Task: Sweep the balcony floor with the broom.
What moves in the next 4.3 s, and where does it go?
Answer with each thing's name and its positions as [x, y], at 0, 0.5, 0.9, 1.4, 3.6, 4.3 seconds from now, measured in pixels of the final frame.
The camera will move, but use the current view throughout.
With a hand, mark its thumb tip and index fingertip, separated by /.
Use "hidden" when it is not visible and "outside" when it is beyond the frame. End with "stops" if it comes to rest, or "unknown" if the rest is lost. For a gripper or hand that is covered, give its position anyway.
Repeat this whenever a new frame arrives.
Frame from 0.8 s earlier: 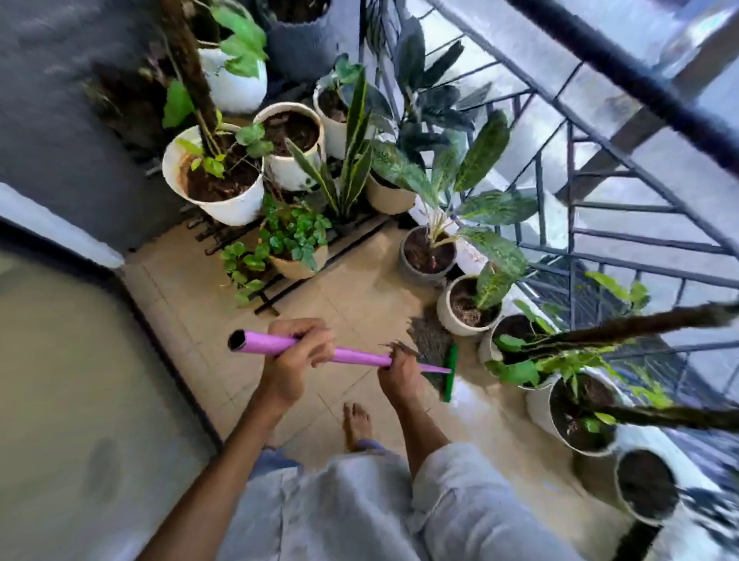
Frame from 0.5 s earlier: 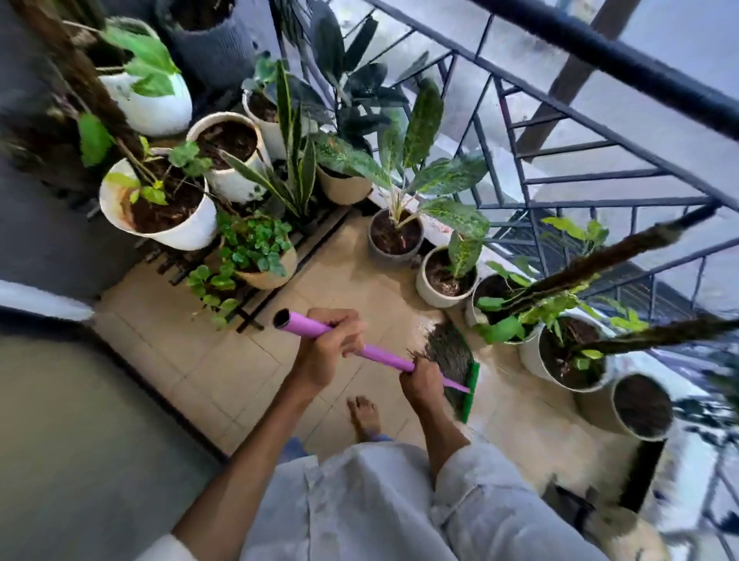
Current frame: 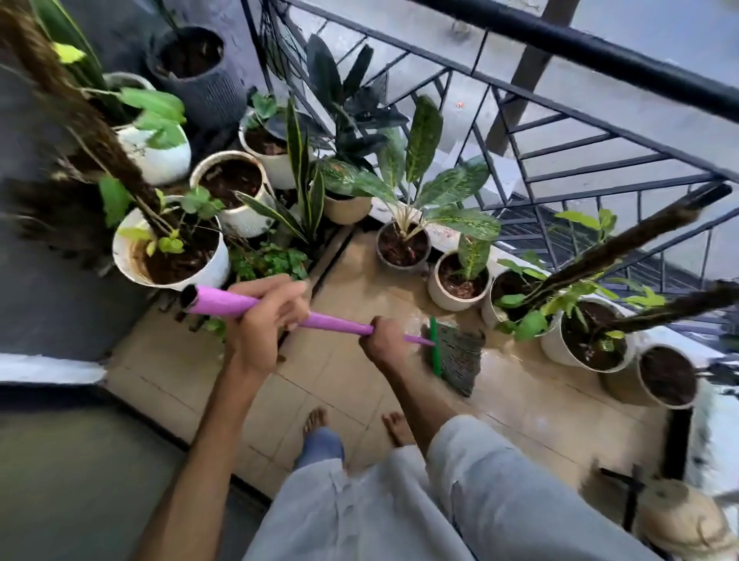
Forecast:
pink-handled mop with green and gray head: [350, 327] [241, 286] [441, 340] [681, 435] outside outside
left hand: [307, 286]/[276, 322] [184, 257]/[177, 299] [434, 310]/[413, 335] [714, 412]/[681, 431] outside outside
right hand: [371, 334]/[376, 332] [280, 297]/[290, 294] [459, 355]/[457, 352] [669, 445]/[662, 444] [604, 550]/[607, 546] outside

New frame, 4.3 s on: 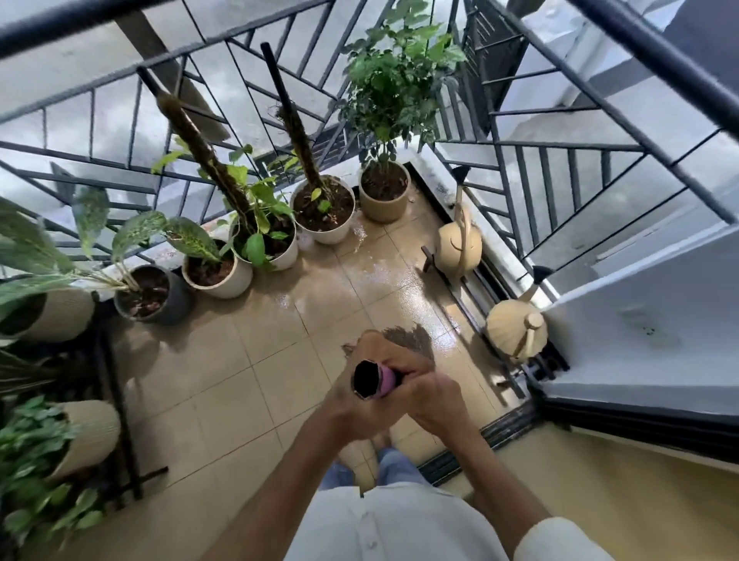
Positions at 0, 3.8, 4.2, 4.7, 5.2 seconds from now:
pink-handled mop with green and gray head: [387, 376] [244, 290] outside outside outside
left hand: [433, 378]/[395, 398] [154, 305]/[139, 328] outside outside outside
right hand: [395, 389]/[399, 377] [267, 282]/[265, 280] [42, 408]/[51, 397] outside outside

